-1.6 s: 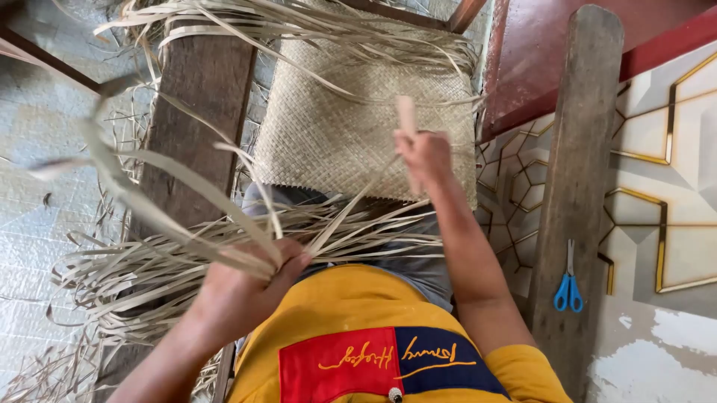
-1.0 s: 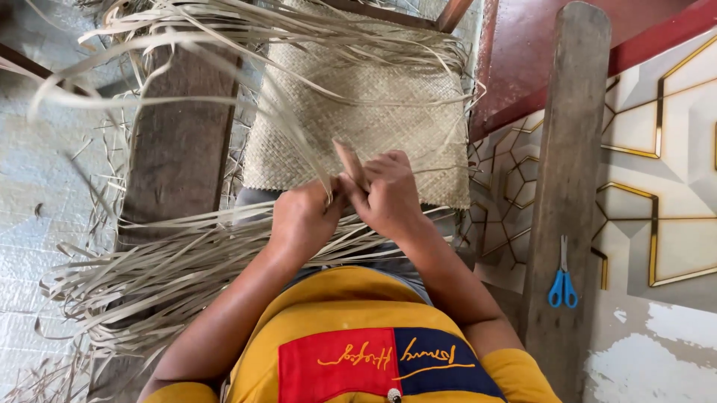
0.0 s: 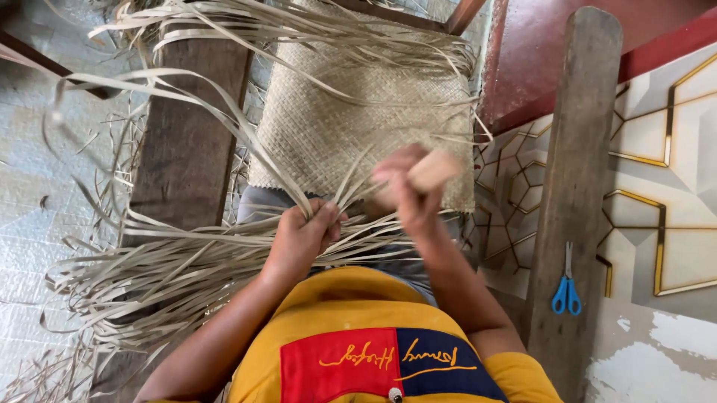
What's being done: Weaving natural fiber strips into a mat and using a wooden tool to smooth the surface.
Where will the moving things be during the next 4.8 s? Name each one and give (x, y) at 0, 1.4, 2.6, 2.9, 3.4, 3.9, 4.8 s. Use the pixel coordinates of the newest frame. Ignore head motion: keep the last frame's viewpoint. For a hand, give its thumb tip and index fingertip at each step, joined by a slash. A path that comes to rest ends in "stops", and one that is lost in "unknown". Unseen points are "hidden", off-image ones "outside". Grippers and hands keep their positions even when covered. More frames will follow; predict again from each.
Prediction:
flat wooden smoothing stick: (417, 179) (405, 139) (448, 115) (476, 106) (482, 117) (414, 161) (414, 117)
small bunch of long fiber strips: (295, 193) (271, 153) (300, 207) (261, 224) (226, 187) (315, 188) (237, 196)
left hand: (331, 206)/(344, 218) (317, 165)/(300, 133) (335, 238)/(334, 255) (320, 260)/(311, 281) (279, 185)/(289, 184) (360, 194)/(367, 206) (275, 245)/(231, 200)
right hand: (396, 172)/(382, 172) (398, 151)/(413, 168) (432, 118)/(447, 135) (466, 98)/(468, 119) (471, 103)/(450, 121) (383, 155)/(389, 170) (404, 125)/(414, 141)

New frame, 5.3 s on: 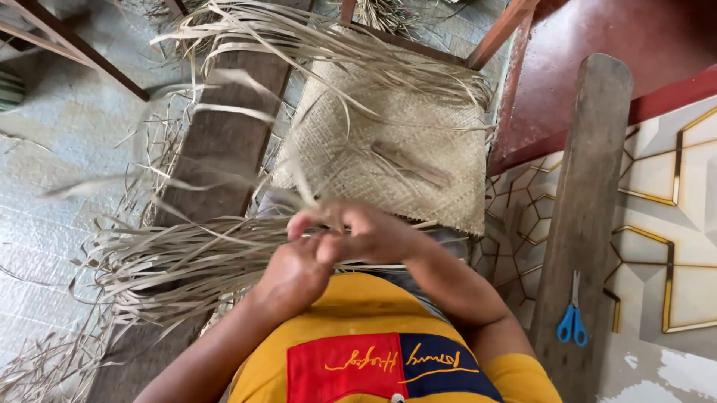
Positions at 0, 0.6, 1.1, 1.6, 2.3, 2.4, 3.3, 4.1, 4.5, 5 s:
small bunch of long fiber strips: (305, 204) (496, 186) (528, 193) (484, 205) hidden hidden hidden hidden hidden hidden
left hand: (327, 253)/(333, 243) (311, 287)/(319, 285) (316, 271)/(322, 274) (341, 269)/(346, 279) (334, 264)/(340, 269) (335, 267)/(338, 271) (337, 269)/(348, 264) (322, 234)/(334, 234) stops
right hand: (318, 247)/(294, 218) outside/(691, 62) outside (480, 248)/(482, 251) (497, 192)/(497, 185) (394, 206)/(397, 191) (523, 197)/(523, 199) unknown

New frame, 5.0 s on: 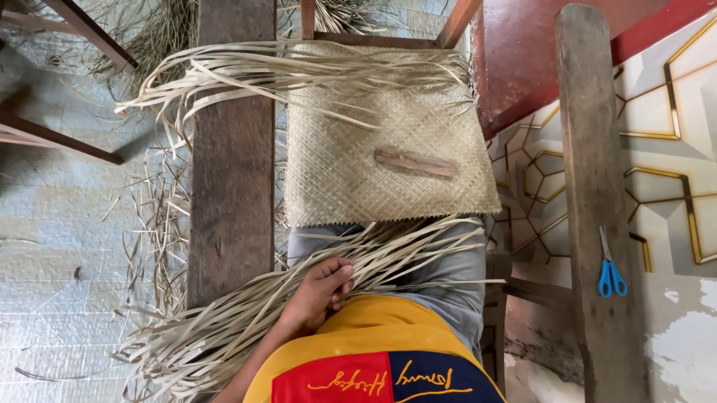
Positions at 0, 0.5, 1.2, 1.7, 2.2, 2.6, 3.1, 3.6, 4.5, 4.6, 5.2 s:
wide pale leaf strip: hidden hidden hidden (423, 282) (438, 266) (423, 259) (426, 255) (448, 276) (441, 287) (440, 287) (473, 260)
left hand: (349, 268)/(358, 264) (351, 267)/(356, 268) (362, 278)/(368, 266) (422, 277)/(427, 255) (440, 274)/(440, 271) (425, 256)/(422, 254) (426, 252)/(422, 248) (446, 272)/(450, 270) (441, 270)/(443, 268) (441, 267)/(442, 265) (404, 247)/(401, 251)

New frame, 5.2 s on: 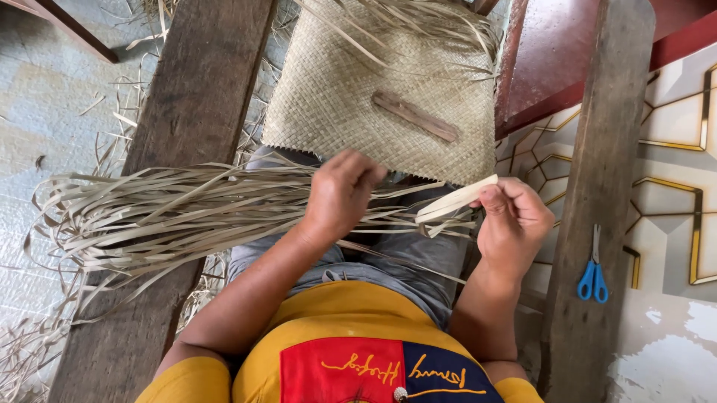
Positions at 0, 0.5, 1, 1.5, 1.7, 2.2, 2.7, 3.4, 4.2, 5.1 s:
wide pale leaf strip: (456, 199) (442, 184) (441, 190) (425, 193) (427, 202) (419, 208) (415, 208) (417, 208) (410, 204) (410, 208)
left hand: (384, 171)/(379, 174) (423, 203)/(425, 195) (420, 201)/(425, 195) (424, 186)/(426, 182) (431, 190)/(432, 192) (427, 192)/(426, 195) (421, 194)/(421, 194) (428, 195)/(420, 191) (412, 186)/(413, 191) (422, 194)/(416, 191)
right hand: (486, 186)/(484, 196) (459, 183)/(469, 170) (501, 167)/(489, 175) (442, 198)/(439, 190) (443, 196)/(445, 192) (432, 198)/(436, 199) (425, 202)/(431, 198) (428, 201)/(429, 199) (420, 200)/(419, 201) (418, 201)/(419, 208)

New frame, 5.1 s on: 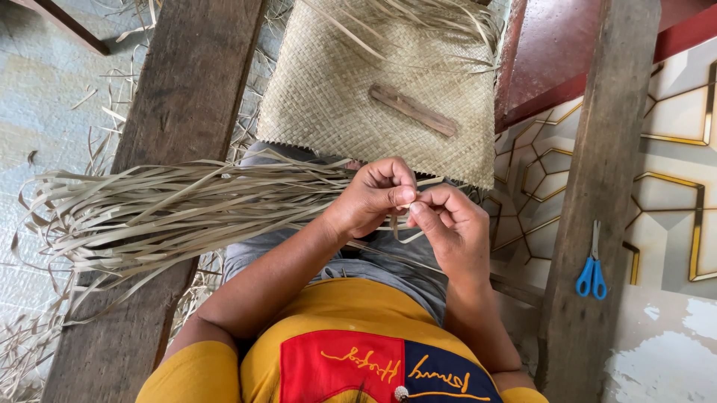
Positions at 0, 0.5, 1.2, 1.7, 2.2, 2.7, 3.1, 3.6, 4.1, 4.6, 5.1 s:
wide pale leaf strip: (404, 207) (405, 205) (403, 202) (403, 204) (402, 211) (403, 215) (400, 216) (400, 215) (396, 219) stops
left hand: (416, 192)/(410, 189) (414, 188)/(409, 194) (408, 185)/(403, 187) (408, 186)/(404, 192) (410, 193)/(405, 197) (413, 199)/(408, 202) (405, 196)/(402, 203) (406, 197)/(401, 200) (407, 205)/(401, 206) (406, 208)/(397, 204) (393, 203)/(392, 208)

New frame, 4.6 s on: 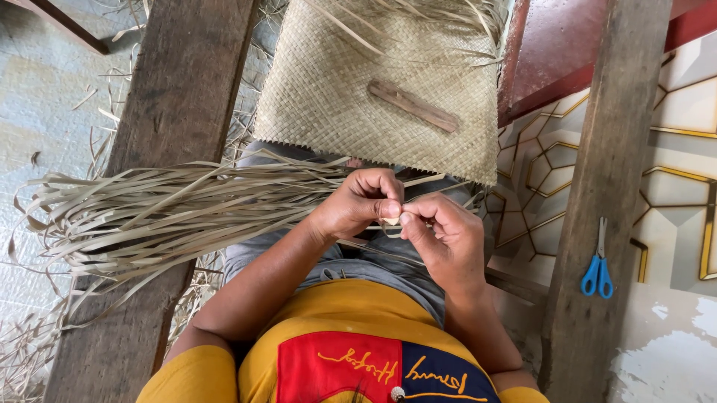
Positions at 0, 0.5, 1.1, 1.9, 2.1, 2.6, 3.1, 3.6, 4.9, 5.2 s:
wide pale leaf strip: (391, 221) (387, 219) (409, 193) (415, 202) (417, 201) (416, 200) (419, 197) (417, 194) (421, 216) (422, 219)
left hand: (403, 209)/(394, 204) (390, 204)/(389, 208) (398, 188)/(385, 182) (415, 206)/(414, 203) (413, 205)/(413, 204) (410, 202)/(410, 200) (413, 198)/(413, 194) (412, 200)/(418, 195) (414, 207)/(415, 209) (415, 208)/(418, 212)
right hand: (402, 212)/(403, 220) (403, 208)/(404, 212) (424, 198)/(423, 200) (426, 201)/(424, 205) (427, 201)/(425, 203) (422, 201)/(424, 201) (423, 197)/(425, 197) (417, 195)/(416, 197) (425, 205)/(426, 211) (429, 208)/(429, 214)

